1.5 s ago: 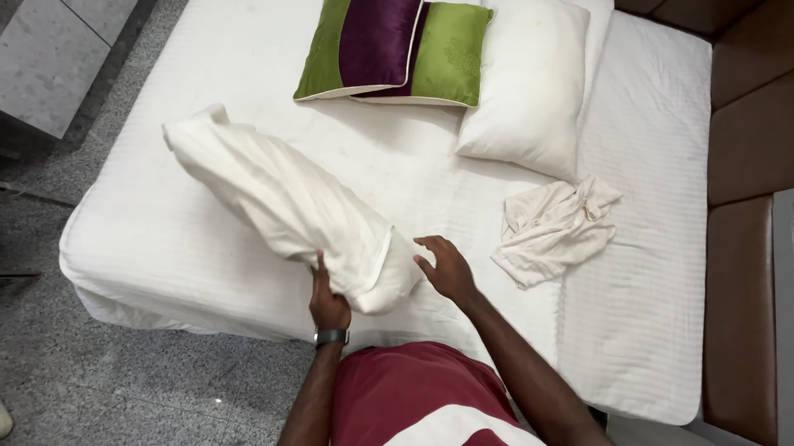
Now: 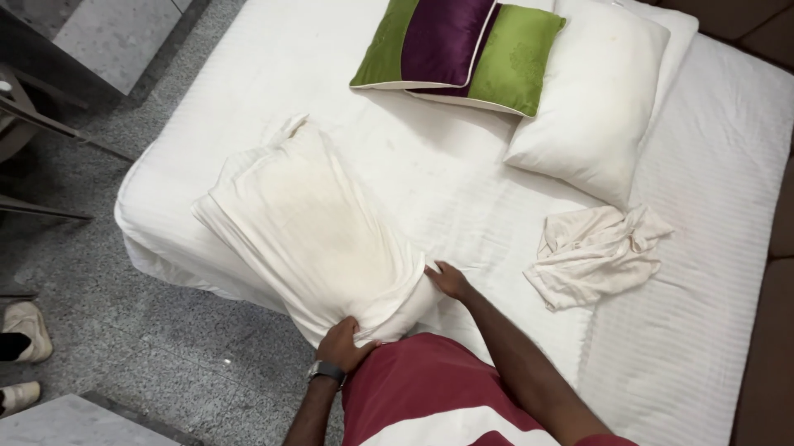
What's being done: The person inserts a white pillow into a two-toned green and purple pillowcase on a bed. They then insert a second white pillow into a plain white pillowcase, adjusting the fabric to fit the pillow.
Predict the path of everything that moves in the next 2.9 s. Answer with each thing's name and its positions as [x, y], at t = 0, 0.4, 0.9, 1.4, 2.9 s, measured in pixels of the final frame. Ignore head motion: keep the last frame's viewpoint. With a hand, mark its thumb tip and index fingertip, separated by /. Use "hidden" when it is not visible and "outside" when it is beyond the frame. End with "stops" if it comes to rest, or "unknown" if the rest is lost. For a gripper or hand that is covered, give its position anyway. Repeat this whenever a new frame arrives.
white pillow in white pillowcase: [320, 242] [308, 217] [330, 183] [347, 165] [271, 258]
left hand: [381, 345]/[358, 334] [363, 318]/[343, 298] [366, 276]/[329, 257] [402, 253]/[373, 224] [293, 359]/[287, 353]
right hand: [423, 267]/[437, 264] [375, 278]/[378, 271] [371, 289]/[374, 277] [417, 227]/[416, 220] [376, 279]/[357, 260]

